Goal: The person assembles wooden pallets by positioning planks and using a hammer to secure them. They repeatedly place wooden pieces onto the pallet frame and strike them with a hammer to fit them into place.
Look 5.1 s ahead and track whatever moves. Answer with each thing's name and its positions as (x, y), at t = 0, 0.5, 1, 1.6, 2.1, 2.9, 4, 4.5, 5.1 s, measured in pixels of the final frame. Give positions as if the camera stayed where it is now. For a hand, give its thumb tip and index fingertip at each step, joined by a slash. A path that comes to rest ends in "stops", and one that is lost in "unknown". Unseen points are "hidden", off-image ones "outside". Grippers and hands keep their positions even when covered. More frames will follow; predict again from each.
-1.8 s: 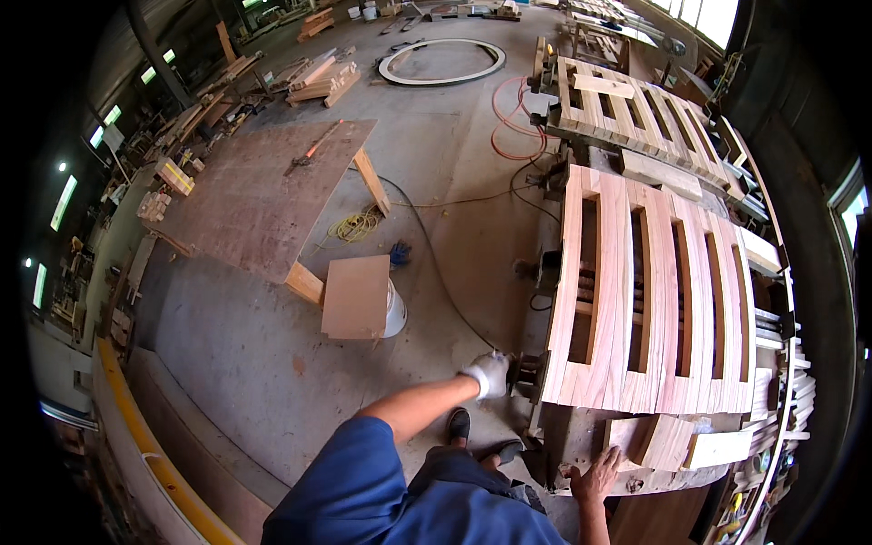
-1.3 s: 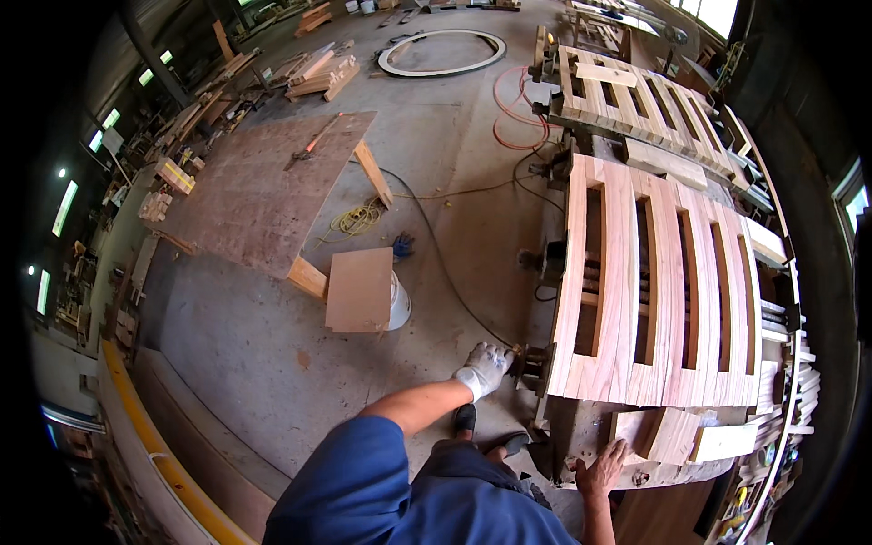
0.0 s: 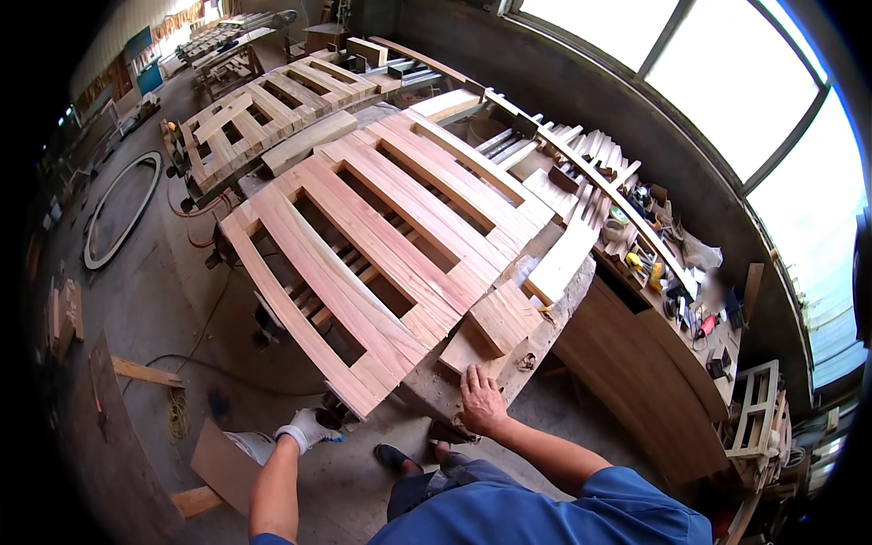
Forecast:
left hand: (340, 437)/(329, 422) (334, 427)/(323, 416) (331, 427)/(325, 422) (335, 422)/(335, 413) (329, 430)/(323, 418) (333, 428)/(318, 416) outside (257, 492)/(257, 493) (135, 438)/(125, 441)
right hand: (460, 412)/(466, 372) (464, 408)/(469, 369) (463, 409)/(466, 370) (462, 405)/(465, 369) (441, 260)/(454, 248) (450, 227)/(455, 224) (259, 467)/(255, 453) (204, 389)/(206, 378) (191, 337)/(203, 329)

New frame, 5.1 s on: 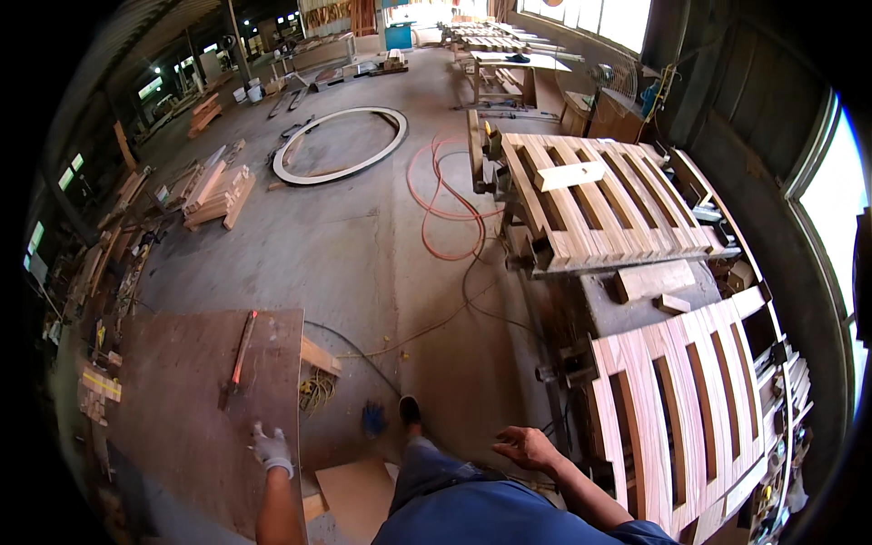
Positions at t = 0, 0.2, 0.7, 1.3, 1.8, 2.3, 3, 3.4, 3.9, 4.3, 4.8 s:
claw hammer with orange handle: (238, 362) (238, 362) (246, 358) (304, 270) (434, 218) (444, 285) (362, 301) (384, 286) (552, 243) (596, 305) (646, 359)
long tapered wooden lever: (476, 147) (476, 147) (476, 147) (476, 147) (476, 147) (476, 147) (479, 161) (448, 152) (467, 148) (500, 160) (575, 215)
left hand: (276, 433)/(256, 425) (257, 404)/(232, 391) (245, 390)/(235, 385) (313, 298)/(309, 299) (406, 185)/(409, 184) (432, 160)/(436, 162) (485, 147)/(486, 149) (457, 151)/(463, 149) (460, 169)/(469, 161) (488, 189)/(508, 180) (564, 242)/(581, 236)
right hand: (493, 448)/(499, 436) (470, 406)/(478, 399) (421, 334)/(430, 332) (410, 239)/(414, 237) (416, 224)/(427, 232) (434, 293)/(431, 302) (358, 302)/(351, 302) (385, 292)/(376, 289) (520, 249)/(510, 262) (574, 300)/(567, 311) (629, 357)/(625, 361)

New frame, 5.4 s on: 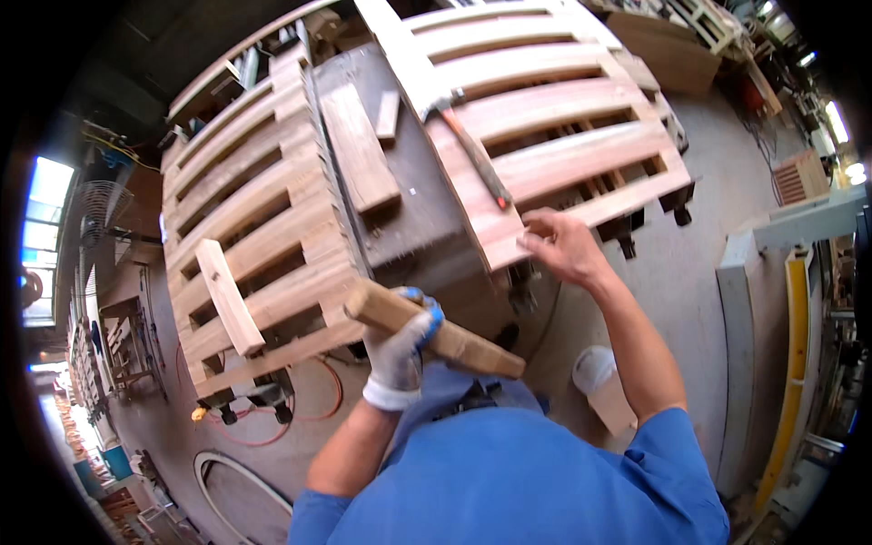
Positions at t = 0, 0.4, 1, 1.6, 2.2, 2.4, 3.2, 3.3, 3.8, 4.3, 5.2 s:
long tapered wooden lever: (433, 331) (507, 333) (518, 316) (509, 315) (529, 305) (513, 321) (533, 311) (527, 309) (524, 319) (522, 308) (524, 307)
left hand: (434, 315)/(417, 296) (447, 306)/(448, 305) (451, 323)/(453, 324) (452, 332)/(447, 335) (469, 210)/(443, 208) (477, 190)/(441, 197) (476, 195)/(445, 201) (477, 195)/(445, 200) (481, 193)/(447, 198) (477, 191)/(449, 196) (461, 220)/(445, 216)
right hand: (522, 249)/(528, 226) (568, 371)/(573, 351) (585, 304)/(580, 291) (569, 299)/(565, 280) (480, 335)/(472, 333) (516, 337)/(483, 337) (486, 331)/(482, 323) (476, 337)/(469, 331) (525, 323)/(504, 330) (504, 346)/(520, 307) (596, 265)/(594, 271)

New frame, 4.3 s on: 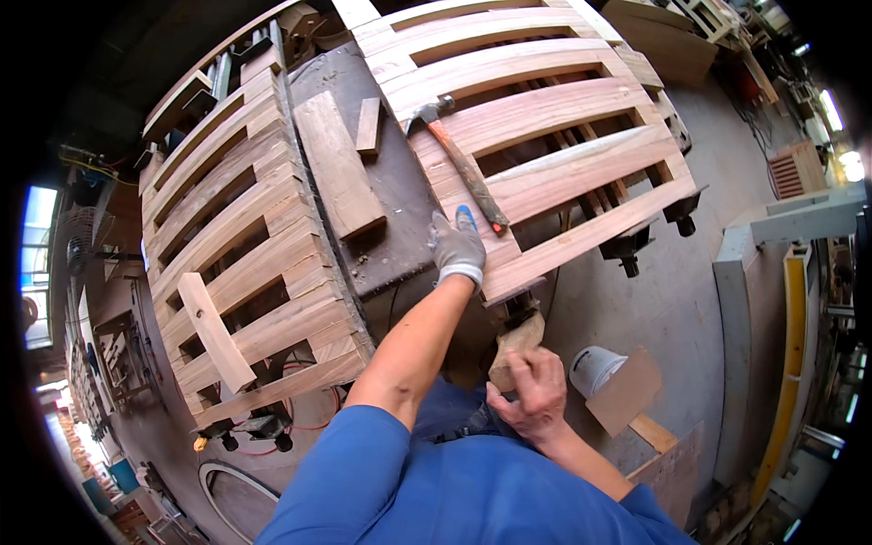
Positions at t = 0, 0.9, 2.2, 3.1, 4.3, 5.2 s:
claw hammer with orange handle: (461, 163) (461, 163) (466, 140) (571, 265) (579, 260) (569, 267)
left hand: (463, 210)/(433, 214) (447, 243)/(430, 237) (452, 319)/(432, 309) (485, 236)/(456, 234) stops
right hand: (498, 385)/(514, 347) (592, 283)/(590, 287) (491, 173)/(501, 167) (586, 292)/(600, 287) stops

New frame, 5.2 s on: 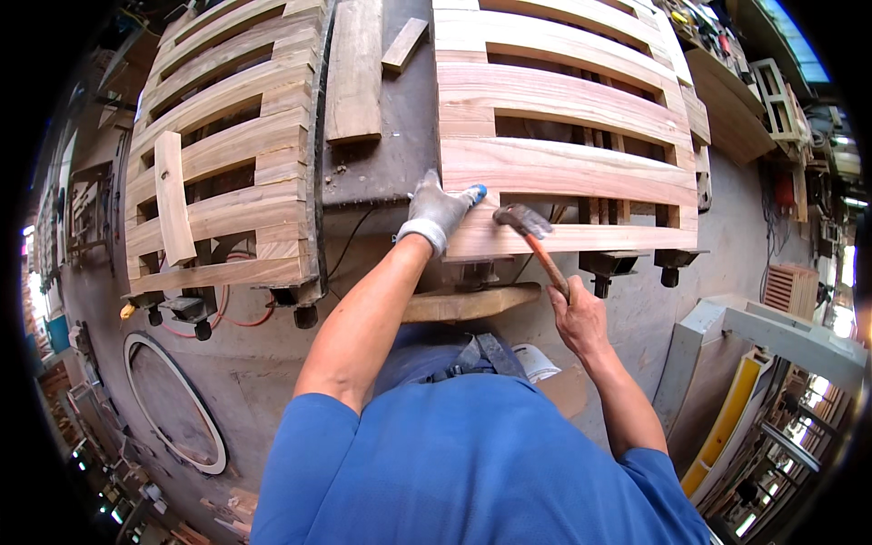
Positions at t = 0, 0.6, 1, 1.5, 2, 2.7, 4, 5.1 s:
claw hammer with orange handle: (545, 258) (532, 250) (522, 246) (534, 249) (549, 248) (529, 226) (533, 231) (503, 167)
left hand: (473, 189)/(445, 175) (457, 194)/(444, 187) (458, 193)/(441, 186) (457, 195)/(440, 186) (455, 195)/(439, 186) (449, 189)/(437, 181) (460, 156)/(450, 117) (441, 140)/(432, 135)
right hand: (550, 287)/(565, 289) (540, 281)/(560, 284) (536, 276)/(557, 277) (547, 279)/(567, 283) (557, 280)/(574, 284) (541, 260)/(559, 265) (540, 267)/(557, 274) (523, 198)/(541, 201)

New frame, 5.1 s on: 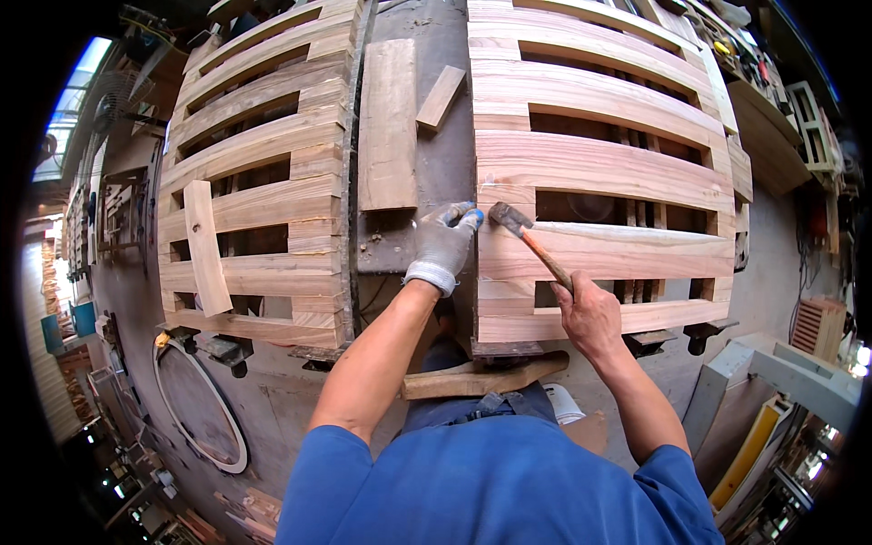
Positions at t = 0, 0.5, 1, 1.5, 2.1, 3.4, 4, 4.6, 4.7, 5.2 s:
claw hammer with orange handle: (540, 252) (551, 247) (544, 223) (551, 216) (576, 217) (553, 235) (567, 153) (536, 130) stops
left hand: (478, 215)/(469, 207) (477, 213)/(469, 205) (478, 186)/(477, 185) (479, 187)/(476, 185) (468, 185)/(465, 173) (492, 156)/(487, 129) (491, 136)/(480, 108) (486, 130)/(471, 103) stops
right hand: (557, 287)/(574, 290) (563, 286)/(580, 290) (556, 260)/(575, 268) (559, 256)/(578, 262) (581, 259)/(596, 267) (565, 280)/(581, 285) (581, 203)/(593, 213) (555, 172)/(572, 179) stops

